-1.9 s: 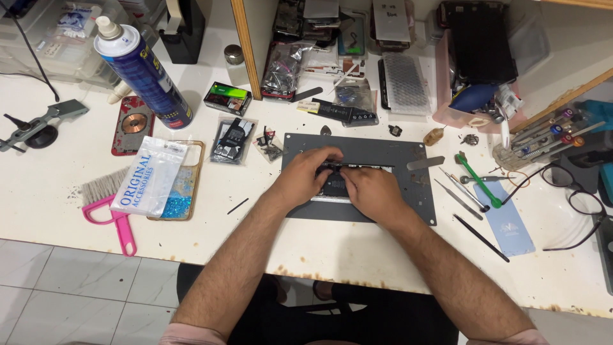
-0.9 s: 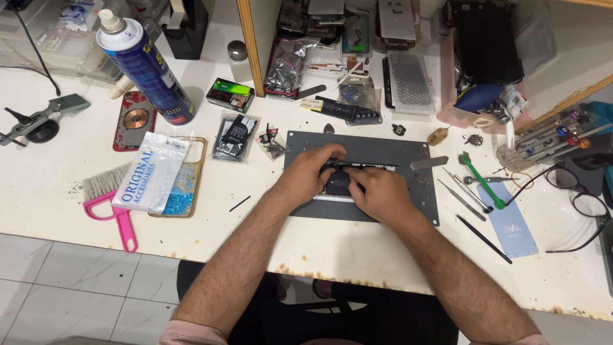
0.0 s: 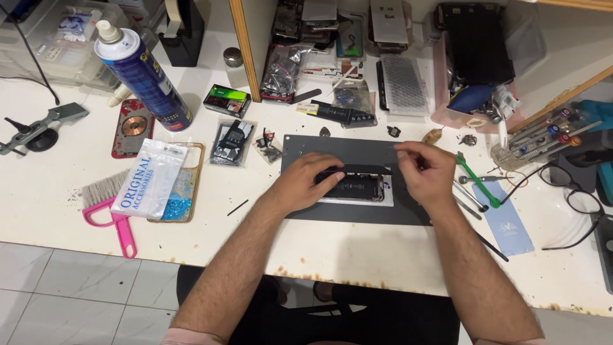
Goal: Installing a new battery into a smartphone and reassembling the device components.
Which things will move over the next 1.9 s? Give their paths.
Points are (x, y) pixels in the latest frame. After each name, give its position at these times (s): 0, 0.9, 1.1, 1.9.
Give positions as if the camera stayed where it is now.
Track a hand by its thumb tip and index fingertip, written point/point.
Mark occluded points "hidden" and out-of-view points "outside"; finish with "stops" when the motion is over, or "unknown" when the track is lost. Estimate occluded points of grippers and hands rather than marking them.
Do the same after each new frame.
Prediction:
left hand: (341, 175)/(344, 165) (332, 200)/(341, 177) (332, 202)/(341, 174) (332, 207)/(338, 156)
right hand: (402, 151)/(396, 148) (379, 161)/(375, 154) (368, 168)/(365, 155) (347, 211)/(350, 166)

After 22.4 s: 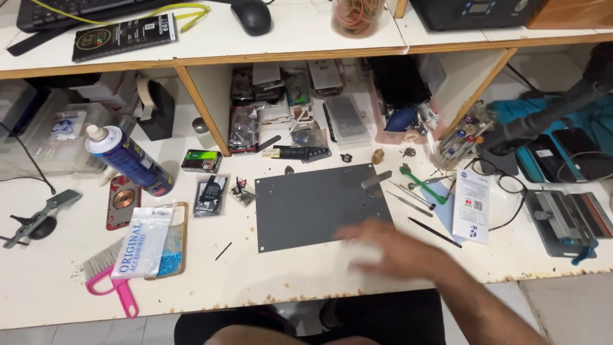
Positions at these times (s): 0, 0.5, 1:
right hand: (350, 265)/(339, 233) (354, 242)/(343, 224) (304, 247)/(287, 235)

